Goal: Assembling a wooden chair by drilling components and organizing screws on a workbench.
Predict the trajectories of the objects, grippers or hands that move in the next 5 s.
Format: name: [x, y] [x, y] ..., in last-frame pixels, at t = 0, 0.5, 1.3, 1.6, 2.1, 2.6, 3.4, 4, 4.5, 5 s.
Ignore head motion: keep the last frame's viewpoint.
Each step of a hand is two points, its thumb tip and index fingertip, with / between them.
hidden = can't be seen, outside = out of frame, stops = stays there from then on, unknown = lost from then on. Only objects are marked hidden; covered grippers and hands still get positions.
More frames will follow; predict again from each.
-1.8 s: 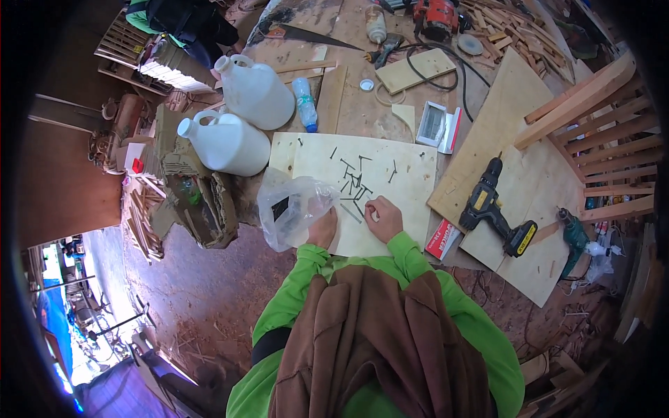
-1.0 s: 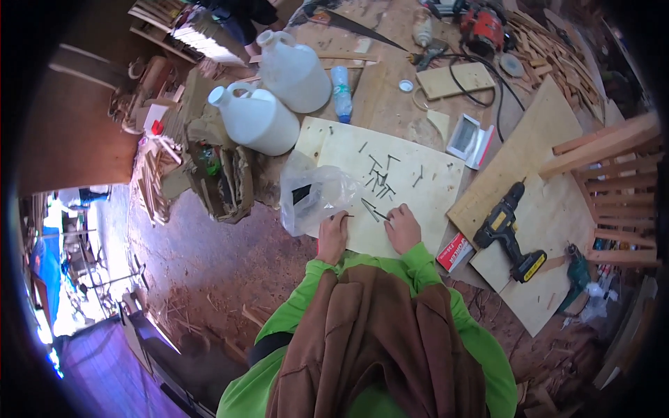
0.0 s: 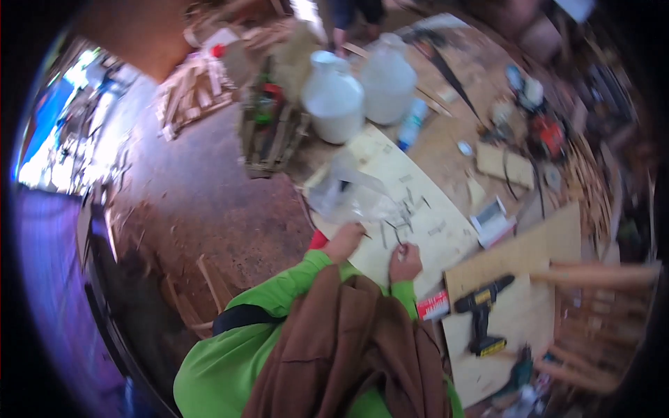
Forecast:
clear plastic bag of screws: [350, 196] [350, 196] [350, 196] [350, 196] [350, 196] [350, 196] [331, 174] [340, 159] [345, 172] [345, 172]
left hand: [360, 236]/[364, 234] [373, 247]/[377, 242] [396, 142]/[391, 136] [404, 130]/[389, 127] [425, 133]/[417, 120] [370, 244]/[375, 235] [363, 217]/[363, 204] [333, 139]/[329, 136] [393, 215]/[392, 211] [359, 245]/[355, 242]
right hand: [400, 246]/[403, 245] [401, 246]/[403, 247] [266, 290]/[256, 261] [250, 281]/[240, 249] [249, 343]/[217, 321] [302, 325]/[299, 309] [406, 258]/[412, 256] [418, 249]/[421, 248] [434, 236]/[437, 239] [419, 254]/[423, 253]

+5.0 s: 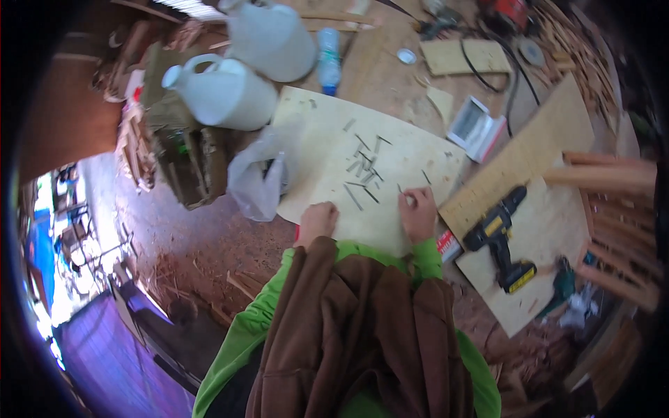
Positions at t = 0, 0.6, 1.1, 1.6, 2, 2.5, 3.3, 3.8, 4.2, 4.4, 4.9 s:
clear plastic bag of screws: [259, 176] [263, 174] [267, 170] [267, 170] [267, 170] [272, 165] [266, 184] stops
thin dark screw: [426, 178] [426, 178] [426, 178] [410, 164] [381, 143] [337, 140] hidden hidden hidden hidden hidden
small bunch of black screws: hidden hidden hidden hidden hidden hidden hidden [377, 153] [380, 157] [386, 160] [305, 138]
left hand: [336, 213]/[332, 211] [254, 175]/[250, 167] [365, 167]/[360, 162] [353, 133]/[350, 131] [347, 151]/[347, 145] [261, 183]/[260, 171] [235, 169]/[229, 175] [376, 205]/[378, 197] [363, 170]/[362, 157] [360, 171]/[361, 156] [369, 166]/[366, 160]
right hand: [402, 197]/[406, 194] [276, 161]/[275, 152] [419, 180]/[427, 166] [411, 173]/[411, 170] [385, 145]/[386, 143] [352, 140]/[352, 133] [368, 163]/[372, 153] [376, 159]/[381, 144] [379, 162]/[383, 156] [383, 167]/[386, 160] [308, 154]/[307, 138]

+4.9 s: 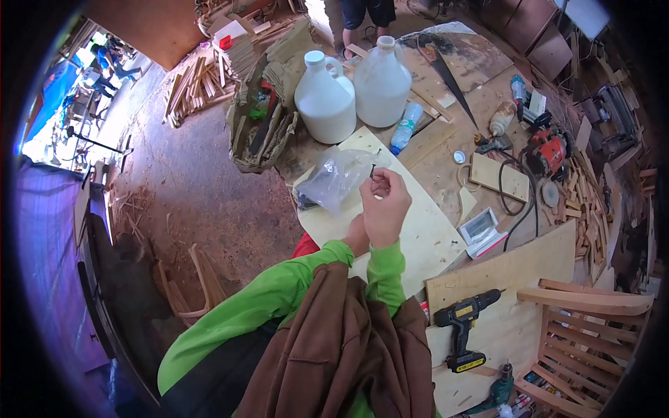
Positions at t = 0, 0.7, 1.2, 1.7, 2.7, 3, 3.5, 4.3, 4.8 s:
small bunch of black screws: [373, 170] [345, 177] [328, 182] hidden hidden hidden hidden hidden hidden
left hand: [385, 224]/[386, 218] [356, 220]/[354, 213] [368, 228]/[367, 223] [385, 226]/[384, 224] [363, 197]/[364, 193] [372, 215]/[372, 213] [326, 183]/[325, 176] [348, 191]/[346, 177] [343, 198]/[343, 178]
right hand: [368, 182]/[374, 171] [353, 186]/[357, 183] [330, 185]/[332, 182] [383, 203]/[387, 195] [401, 298]/[404, 279] [391, 392]/[378, 390] [373, 211]/[381, 208] [358, 219]/[358, 213] [389, 410]/[378, 400]

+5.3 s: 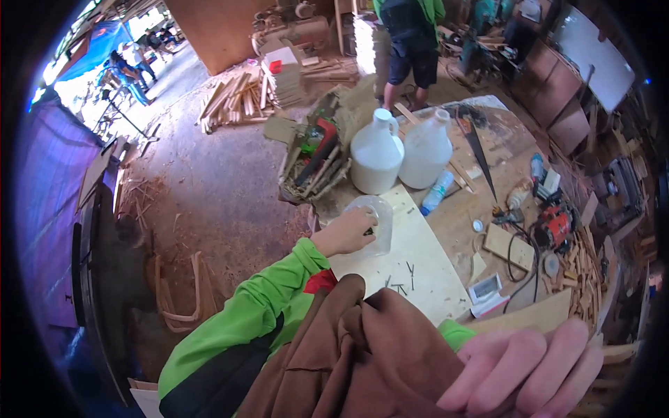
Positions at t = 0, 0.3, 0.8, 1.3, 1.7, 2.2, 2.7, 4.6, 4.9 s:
left hand: [371, 241]/[373, 226] [371, 240]/[372, 224] [370, 241]/[371, 228] [369, 244]/[369, 231] [368, 244]/[369, 231] [368, 246]/[367, 232] [371, 242]/[370, 230] [396, 307]/[403, 299] [385, 292]/[392, 283]
right hand: outside/[545, 410] outside outside [397, 371]/[379, 380] [377, 319]/[361, 309] outside [324, 391]/[287, 393] [389, 297]/[400, 287] [394, 299]/[401, 293]

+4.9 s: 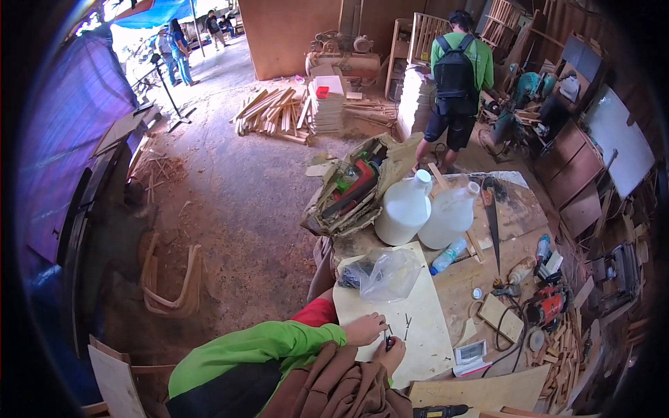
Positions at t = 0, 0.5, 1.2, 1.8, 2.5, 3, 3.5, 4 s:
left hand: [377, 335]/[385, 328] [380, 338]/[384, 331] [378, 332]/[379, 328] [367, 324]/[366, 321] [376, 328]/[373, 325] [375, 331]/[382, 329] [377, 339]/[381, 337] [377, 327]/[380, 324]
right hand: [384, 343]/[391, 339] [384, 344]/[389, 342] [386, 347]/[390, 345] [379, 357]/[382, 356] [389, 348]/[397, 345] [385, 354]/[389, 353] [385, 352]/[390, 348] [382, 348]/[386, 348]

